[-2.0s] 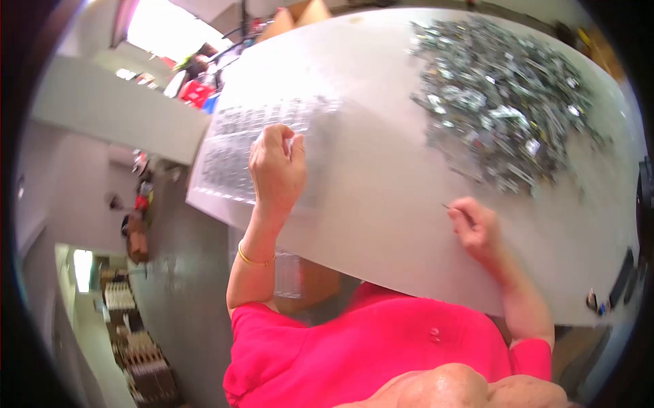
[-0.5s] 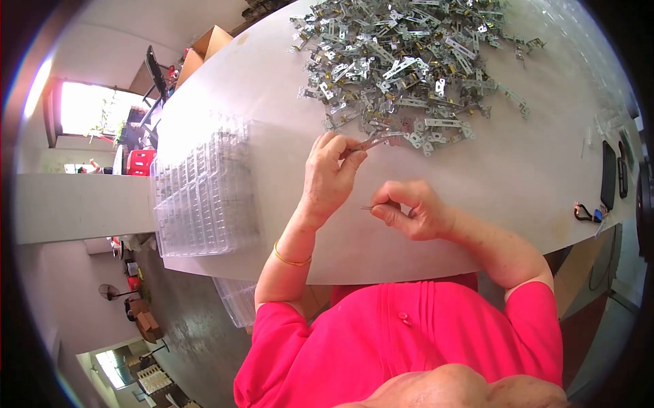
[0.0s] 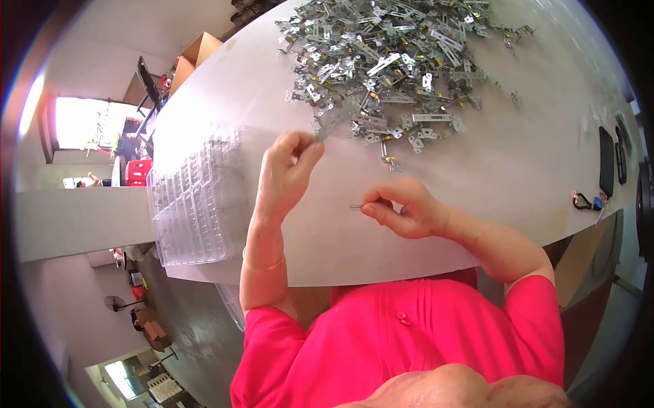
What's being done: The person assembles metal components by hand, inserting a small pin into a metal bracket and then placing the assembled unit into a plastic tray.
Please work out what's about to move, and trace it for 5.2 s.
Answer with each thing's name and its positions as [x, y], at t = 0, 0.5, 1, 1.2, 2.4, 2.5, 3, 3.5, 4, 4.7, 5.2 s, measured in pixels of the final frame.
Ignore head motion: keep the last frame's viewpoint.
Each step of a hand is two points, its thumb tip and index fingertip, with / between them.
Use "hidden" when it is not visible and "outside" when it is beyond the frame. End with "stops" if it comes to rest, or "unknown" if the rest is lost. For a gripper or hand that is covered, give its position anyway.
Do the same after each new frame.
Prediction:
small metal pin: [357, 206] [357, 185] [366, 161] [371, 155] [365, 165] [365, 166] [360, 172] [374, 148] [365, 162] [368, 167] [364, 181]
metal bracket: [329, 126] [328, 183] [343, 169] [352, 172] [345, 165] [342, 165] [348, 177] [350, 171] [349, 169] [369, 189] [357, 186]
left hand: [316, 145]/[314, 144] [317, 198]/[309, 192] [339, 168]/[337, 166] [349, 161]/[358, 170] [344, 166]/[340, 162] [343, 166]/[336, 161] [356, 177]/[350, 167] [344, 168]/[355, 169] [340, 165]/[352, 165] [368, 189]/[367, 179] [352, 174]/[367, 182]
right hand: [367, 214]/[370, 210] [367, 192]/[370, 189] [375, 167]/[379, 168] [379, 162]/[382, 163] [372, 173]/[377, 167] [371, 173]/[373, 162] [368, 178]/[364, 169] [380, 158]/[379, 156] [372, 169]/[372, 166] [376, 174]/[373, 175] [370, 187]/[370, 184]

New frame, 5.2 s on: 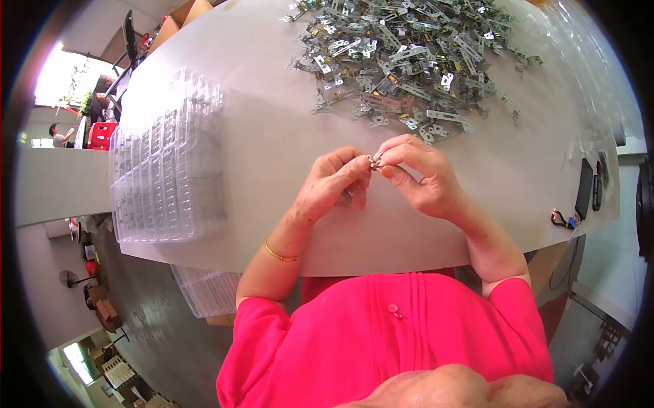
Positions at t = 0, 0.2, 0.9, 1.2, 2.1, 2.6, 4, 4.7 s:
small metal pin: [378, 165] [378, 162] [378, 152] [377, 155] [374, 163] [383, 146] [381, 151] [393, 135]
metal bracket: [366, 169] [369, 157] [361, 165] [362, 162] [367, 164] [365, 158] [369, 163] [368, 150]
left hand: [362, 156]/[372, 167] [347, 146]/[373, 135] [355, 154]/[376, 159] [357, 152]/[374, 163] [375, 172]/[370, 168] [362, 161]/[367, 170] [375, 173]/[364, 172] [366, 167]/[370, 138]
right hand: [383, 173]/[384, 169] [402, 148]/[398, 145] [387, 160]/[387, 158] [388, 161]/[389, 160] [384, 165]/[381, 157] [389, 151]/[389, 144] [390, 156]/[388, 150] [401, 141]/[403, 134]

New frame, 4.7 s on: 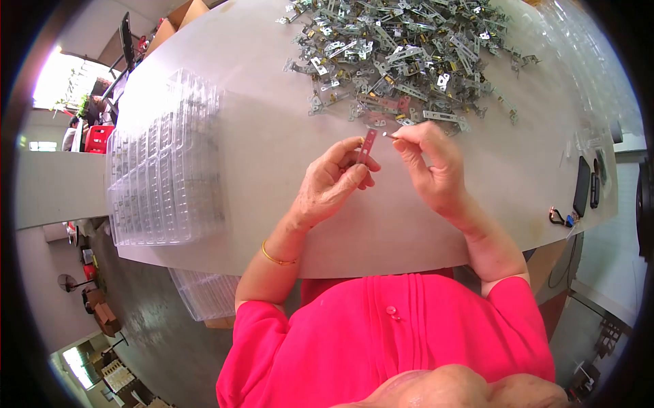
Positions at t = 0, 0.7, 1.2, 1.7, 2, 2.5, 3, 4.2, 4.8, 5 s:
small metal pin: [389, 136] [375, 160] [386, 140] [383, 140] [384, 139] [384, 139] [369, 157] [366, 159] [360, 177] [352, 199]
metal bracket: [365, 151] [365, 153] [370, 179] [351, 152] [354, 155] [342, 155] [176, 148] hidden hidden hidden
left hand: [363, 168]/[367, 139] [364, 169]/[365, 137] [352, 180]/[354, 169] [347, 159]/[345, 146] [349, 163]/[347, 148] [345, 162]/[343, 151] [179, 171]/[174, 162] [128, 139]/[122, 141] [297, 105]/[283, 102] [316, 117]/[306, 113]
right hand: [398, 142]/[399, 135] [384, 166]/[388, 163] [396, 148]/[398, 148] [394, 149]/[395, 148] [394, 149]/[396, 147] [394, 146]/[393, 148] [378, 159]/[381, 162] [375, 163]/[380, 164] [371, 181]/[374, 177] [366, 199]/[369, 195]

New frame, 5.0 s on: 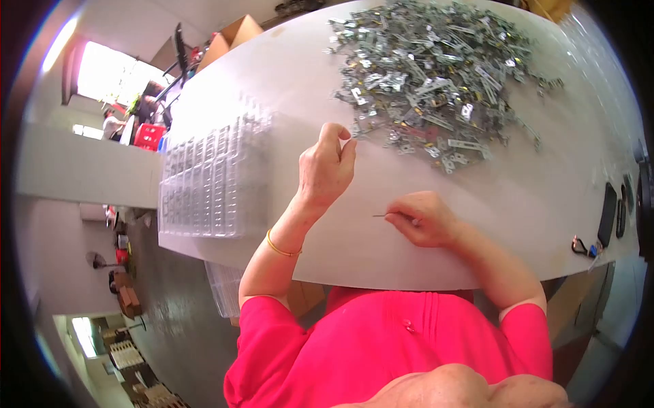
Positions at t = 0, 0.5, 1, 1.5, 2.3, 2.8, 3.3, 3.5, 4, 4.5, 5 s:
small metal pin: [379, 215] [376, 229] [377, 227] [377, 227] [376, 223] [376, 227] [391, 202] [397, 191] [413, 163] [413, 158] [409, 163]
metal bracket: hidden hidden hidden hidden [386, 173] [386, 173] [396, 184] [406, 190] [409, 189] [393, 173] [392, 166]
metal bracket: hidden hidden hidden [401, 113] [351, 155] [346, 159] [341, 163] stops
left hand: [352, 143]/[344, 138] [407, 149]/[408, 145] [410, 137]/[418, 126] [398, 122]/[407, 110] [350, 164]/[349, 154] [381, 158]/[373, 141] [392, 173]/[382, 160] [402, 179]/[393, 158] [411, 183]/[404, 156] [391, 165]/[399, 176] [386, 165]/[387, 173]
right hand: [391, 217]/[393, 213] [388, 234]/[392, 229] [387, 233]/[394, 227] [388, 231]/[394, 227] [386, 226]/[391, 222] [391, 230]/[392, 227] [406, 190]/[408, 185] [411, 179]/[412, 174] [419, 170]/[416, 168] [422, 165]/[422, 164] [418, 169]/[420, 169]

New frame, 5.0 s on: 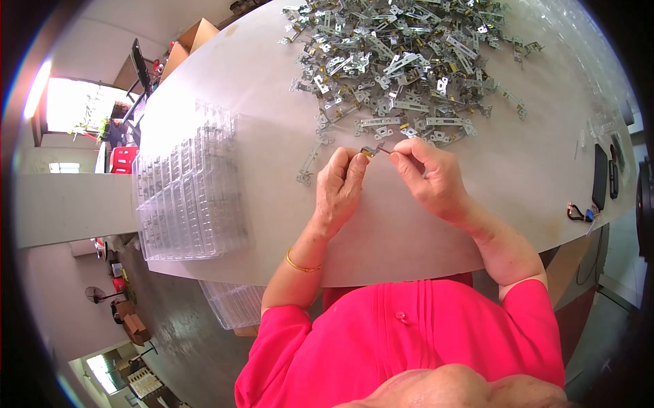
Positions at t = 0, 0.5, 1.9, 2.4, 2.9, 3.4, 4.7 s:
small metal pin: [385, 151] [381, 154] [381, 150] [393, 152] hidden hidden [377, 163]
metal bracket: [367, 155] [373, 160] [377, 163] [391, 181] [373, 171] [377, 154] [375, 167]
left hand: [360, 156]/[363, 163] [367, 163]/[365, 163] [369, 167]/[370, 167] [382, 185]/[381, 184] [369, 162]/[375, 178] [360, 164]/[373, 138] [374, 170]/[367, 180]
right hand: [395, 156]/[398, 155] [390, 162]/[390, 151] [396, 154]/[388, 154] [394, 158]/[394, 165] [396, 166]/[397, 165] [411, 140]/[403, 142] [391, 168]/[389, 160]

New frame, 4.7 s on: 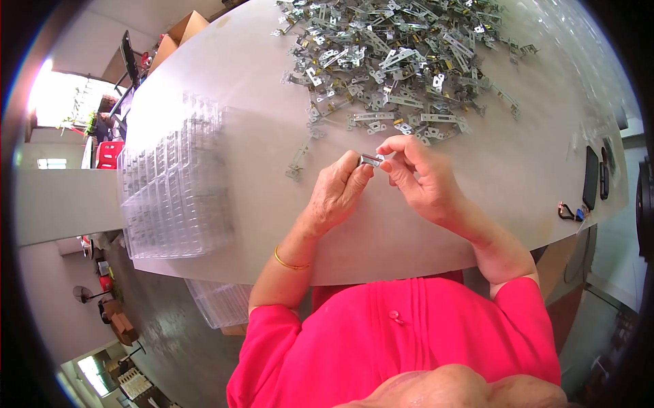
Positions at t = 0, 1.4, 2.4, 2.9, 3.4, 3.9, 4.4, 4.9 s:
small metal pin: [372, 158] [370, 155] [381, 147] [381, 146] [378, 155] [381, 149] [370, 158] [370, 157]
metal bracket: [368, 162] [374, 169] [372, 176] [367, 154] [367, 158] [368, 169] [357, 181] [346, 187]
left hand: [368, 165]/[360, 176] [372, 176]/[362, 181] [378, 185]/[376, 164] [369, 173]/[370, 138] [372, 172]/[371, 137] [362, 185]/[362, 165] [351, 189]/[348, 187] [342, 189]/[334, 180]
right hand: [386, 163]/[384, 155] [390, 157]/[381, 153] [388, 153]/[386, 154] [393, 150]/[393, 144] [389, 167]/[390, 164] [395, 156]/[399, 156] [383, 164]/[387, 164] [382, 164]/[383, 164]

